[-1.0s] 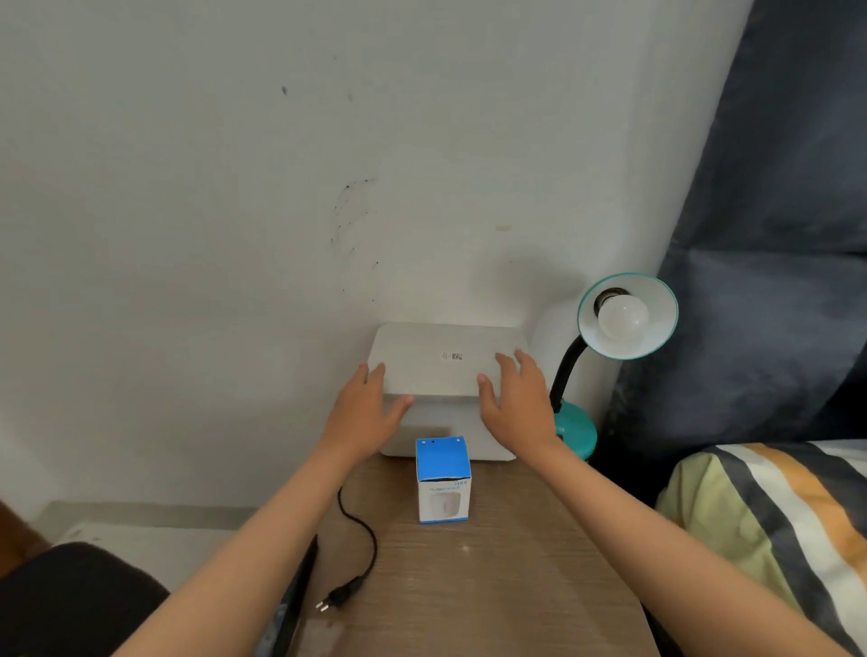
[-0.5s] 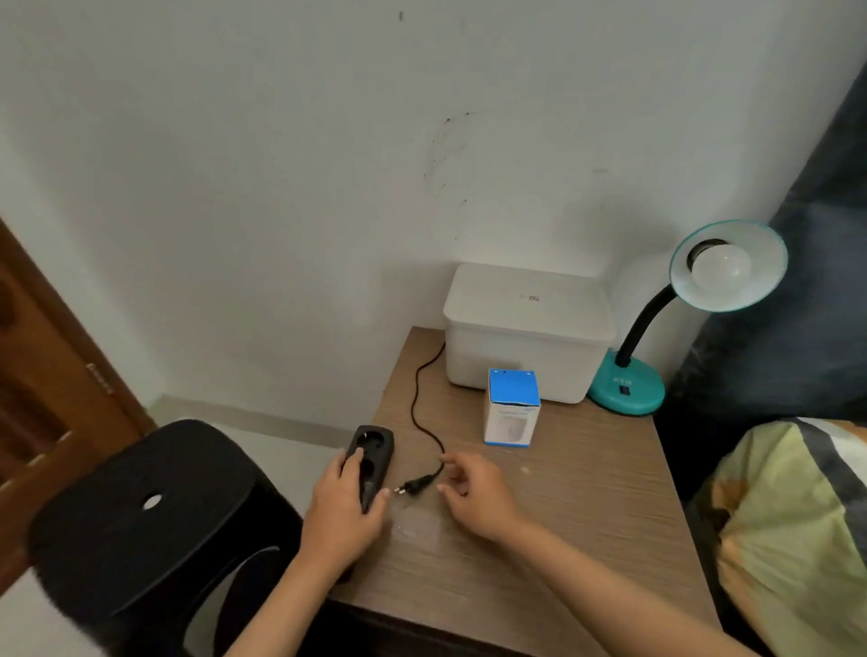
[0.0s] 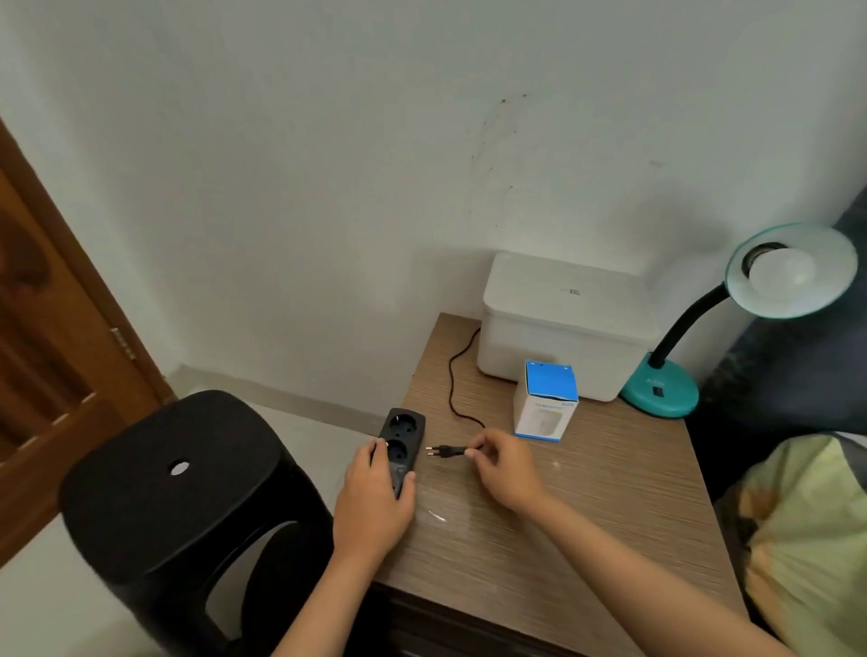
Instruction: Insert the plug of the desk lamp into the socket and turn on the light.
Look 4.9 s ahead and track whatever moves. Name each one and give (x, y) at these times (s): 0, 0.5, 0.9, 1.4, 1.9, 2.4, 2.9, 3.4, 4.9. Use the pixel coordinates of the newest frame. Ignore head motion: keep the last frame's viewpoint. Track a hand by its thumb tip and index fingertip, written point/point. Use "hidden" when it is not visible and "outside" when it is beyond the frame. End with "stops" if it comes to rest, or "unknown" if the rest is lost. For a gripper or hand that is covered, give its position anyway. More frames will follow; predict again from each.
black lamp plug with cord: (447, 451) (423, 408) (406, 420) stops
left hand: (414, 467)/(384, 432) (414, 467)/(383, 430) (412, 468)/(384, 430) (412, 468)/(383, 430) (413, 469)/(383, 431) (412, 469)/(383, 431) (423, 477)/(391, 434) (630, 513)/(612, 475) (649, 468)/(623, 423)
right hand: (467, 452)/(465, 449) (419, 411)/(419, 396) (399, 417)/(406, 415) (401, 415)/(407, 410) (401, 418)/(402, 417) (398, 423)/(403, 419) (451, 461)/(447, 450) (645, 457)/(647, 442) (652, 405)/(660, 385)

